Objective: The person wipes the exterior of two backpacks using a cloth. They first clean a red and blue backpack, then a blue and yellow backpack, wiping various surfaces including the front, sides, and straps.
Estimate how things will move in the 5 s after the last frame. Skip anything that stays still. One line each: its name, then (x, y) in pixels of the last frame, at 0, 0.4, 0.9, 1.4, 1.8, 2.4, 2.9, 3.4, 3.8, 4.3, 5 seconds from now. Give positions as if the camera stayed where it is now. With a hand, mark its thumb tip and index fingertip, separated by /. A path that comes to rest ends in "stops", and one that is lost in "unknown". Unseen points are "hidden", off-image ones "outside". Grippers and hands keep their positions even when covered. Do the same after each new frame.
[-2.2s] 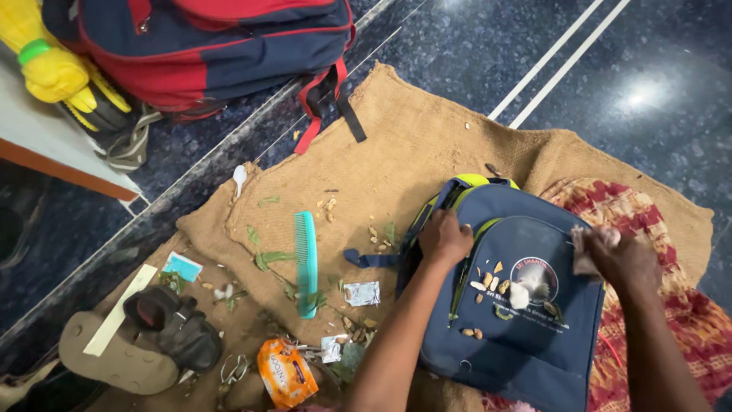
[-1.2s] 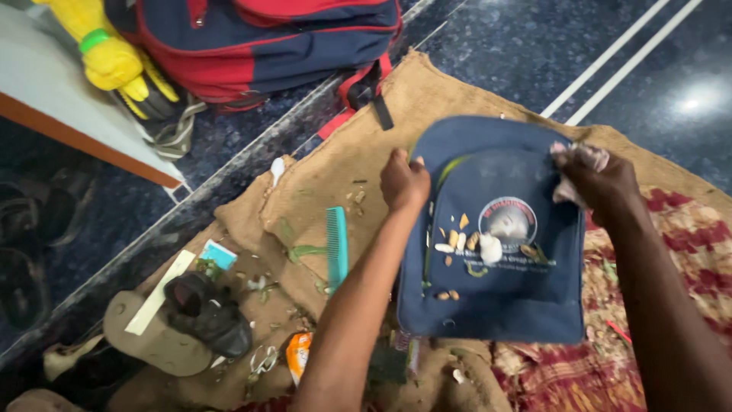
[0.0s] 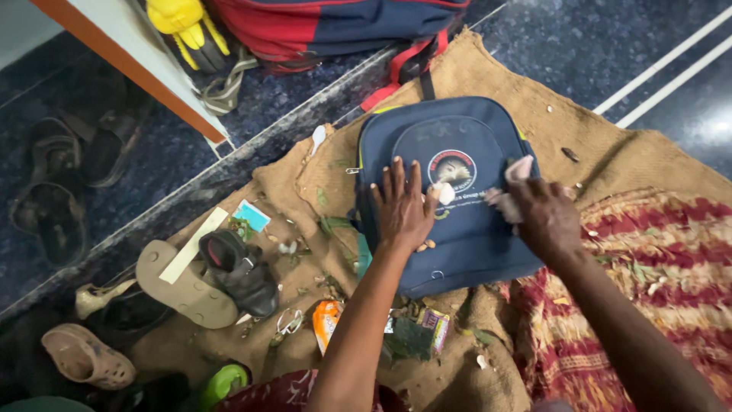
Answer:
pale pink cloth: (510, 190) (498, 176) (557, 184) (506, 154) (576, 161) (530, 205) (508, 161) (529, 212) (557, 197) (539, 223) (511, 208)
left hand: (437, 196)/(415, 163) (464, 223)/(438, 169) (465, 221)/(437, 172) (465, 224)/(436, 174) (466, 223)/(436, 173) (466, 225)/(437, 175) (464, 225)/(435, 175) (464, 225)/(435, 176) (465, 226)/(436, 177) (468, 226)/(438, 176) (426, 214)/(436, 174)
right hand: (523, 221)/(512, 183) (491, 211)/(504, 169) (566, 196)/(556, 170) (520, 179)/(501, 151) (567, 172)/(564, 156) (557, 232)/(524, 217) (529, 192)/(505, 165) (544, 241)/(517, 216) (560, 211)/(548, 193) (552, 245)/(532, 236) (535, 239)/(502, 211)

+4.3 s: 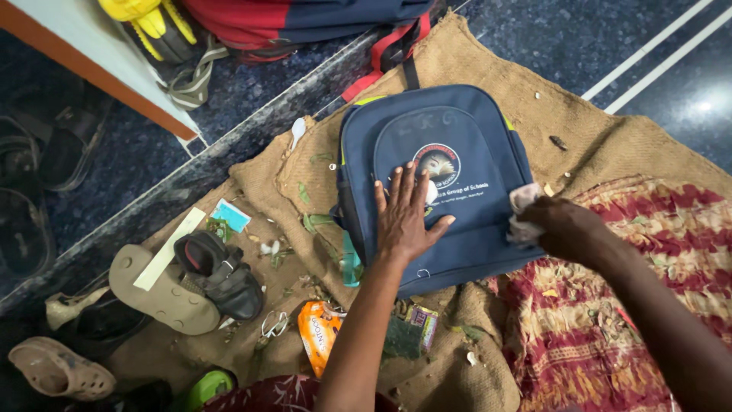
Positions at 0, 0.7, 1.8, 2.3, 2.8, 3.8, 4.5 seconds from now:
pale pink cloth: (525, 214) (497, 200) (402, 257) (463, 235) (401, 252) (409, 239) (508, 195)
small white wad: (430, 191) (430, 191) (430, 191) (430, 191) (430, 191) (430, 191) (467, 177)
left hand: (453, 219)/(422, 169) (410, 208)/(420, 166) (368, 245)/(375, 228) (365, 241)/(380, 205) (366, 221)/(377, 212) (379, 234)/(376, 217) (370, 232)/(373, 218)
right hand: (537, 237)/(517, 228) (520, 232)/(488, 203) (435, 274)/(412, 246) (474, 269)/(466, 232) (423, 282)/(407, 253) (393, 267)/(394, 223) (497, 192)/(507, 171)

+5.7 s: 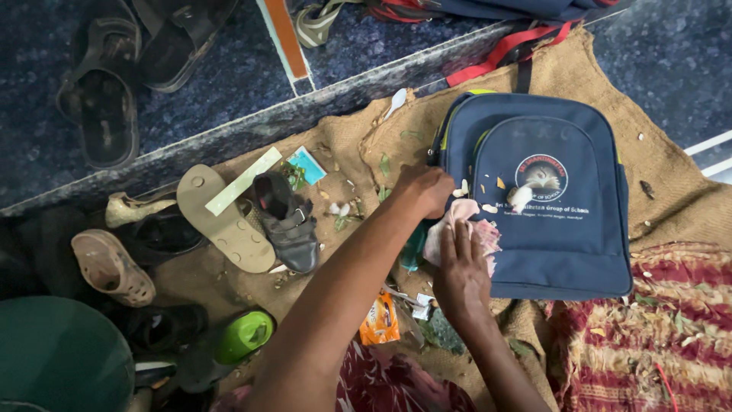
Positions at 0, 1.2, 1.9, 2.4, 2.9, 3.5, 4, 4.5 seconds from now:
blue and yellow backpack: (533, 196) (527, 191) (538, 191) (532, 187) (539, 182) (529, 176) (530, 177) (523, 179)
pale pink cloth: (461, 231) (457, 191) (466, 151) (454, 178) (454, 136) (461, 121) (510, 97) (493, 111)
bunch of nut shells and seeds: (492, 197) (494, 187) (507, 185) stops
left hand: (431, 199)/(440, 195) (436, 171)/(440, 166) (432, 152)/(438, 148) (435, 152)/(442, 147) (421, 141)/(426, 133) (426, 142)/(434, 139) (426, 147)/(432, 142) (430, 147)/(439, 139)
right hand: (436, 268)/(448, 224) (435, 212)/(436, 179) (467, 181)/(466, 143) (435, 199)/(446, 162) (456, 133)/(467, 114) (471, 127)/(465, 113) (513, 103)/(511, 86) (472, 130)/(470, 116)

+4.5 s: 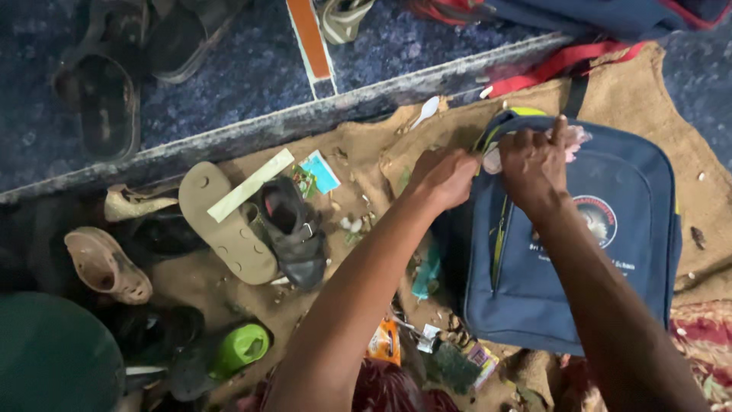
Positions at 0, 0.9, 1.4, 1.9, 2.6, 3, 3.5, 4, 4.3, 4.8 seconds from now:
blue and yellow backpack: (570, 232) (582, 254) (577, 242) (571, 242) (570, 250) (570, 250) (570, 250) (570, 250) (570, 250) (567, 244)
pale pink cloth: (538, 143) (501, 358) (510, 268) (537, 323) (538, 247) (608, 244) (563, 243) (709, 280) (606, 233) (651, 203)
left hand: (463, 178)/(473, 169) (489, 174)/(492, 172) (486, 203)/(488, 198) (476, 239)/(485, 221) (466, 258)/(483, 226) (464, 255)/(493, 216) (471, 261)/(513, 199) (472, 261)/(513, 204) (486, 243)/(511, 198) (482, 270)/(516, 202)
right hand: (511, 161)/(509, 144) (493, 330)/(491, 311) (479, 282)/(482, 255) (551, 352)/(542, 305) (499, 269)/(503, 230) (605, 263)/(628, 241) (520, 272)/(526, 238) (705, 290)/(707, 275) (601, 254)/(600, 228) (655, 223)/(653, 198)

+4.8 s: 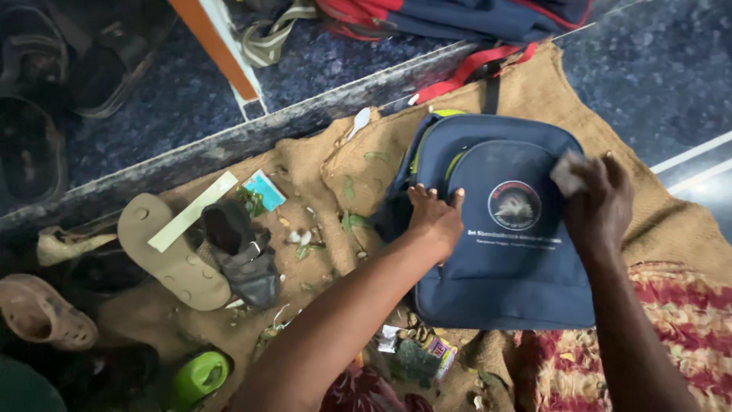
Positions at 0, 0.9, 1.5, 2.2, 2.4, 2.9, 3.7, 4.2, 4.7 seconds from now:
blue and yellow backpack: (503, 220) (503, 210) (503, 215) (507, 222) (504, 220) (503, 212) (506, 227) (504, 234) (501, 237)
pale pink cloth: (570, 173) (497, 128) (589, 198) (618, 167) (576, 165) (453, 126) (469, 154) (489, 254) (478, 295)
small white wad: hidden hidden hidden hidden hidden hidden (471, 144) (448, 167) (448, 167)
left hand: (436, 256)/(457, 188) (450, 221)/(463, 187) (452, 220)/(463, 187) (445, 237)/(462, 194) (453, 222)/(462, 192) (455, 219)/(467, 191) (417, 166)/(414, 162) (453, 217)/(447, 198) (449, 231)/(455, 215)
right hand: (576, 190)/(570, 168) (487, 135)/(491, 129) (583, 197)/(577, 177) (638, 188)/(625, 171) (559, 136)/(571, 137) (440, 148)/(428, 135) (436, 180)/(429, 160) (421, 259)/(419, 235) (443, 333)/(427, 312)

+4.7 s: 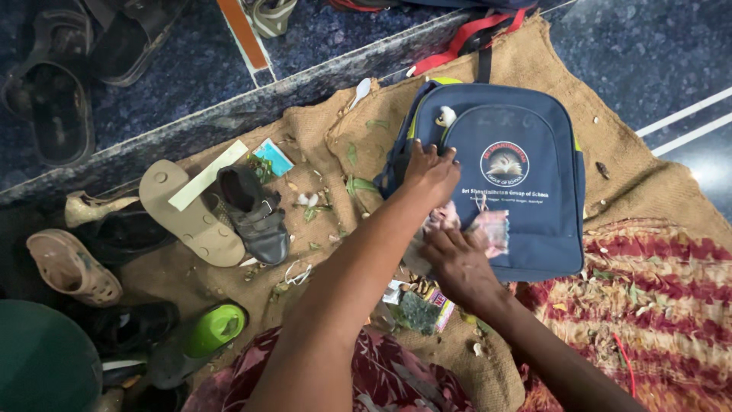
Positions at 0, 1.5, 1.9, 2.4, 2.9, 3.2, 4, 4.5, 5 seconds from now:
blue and yellow backpack: (494, 181) (495, 181) (488, 182) (484, 184) (486, 179) (493, 175) (505, 166) stops
pale pink cloth: (471, 229) (541, 230) (565, 231) (549, 164) (551, 182) (557, 153) (494, 84) (464, 71) (438, 81)
left hand: (447, 178)/(452, 165) (434, 220)/(452, 167) (455, 255)/(489, 192) (454, 255)/(497, 190) (470, 223)/(495, 188) (480, 220)/(502, 186) (494, 214)/(514, 178) (489, 216)/(513, 175) (497, 212)/(506, 189)
right hand: (439, 264)/(425, 246) (537, 256)/(539, 223) (564, 251)/(561, 222) (539, 212)/(543, 166) (550, 216)/(546, 189) (553, 187)/(543, 164) (502, 87)/(497, 81) (478, 59)/(467, 54) (441, 110)/(429, 97)

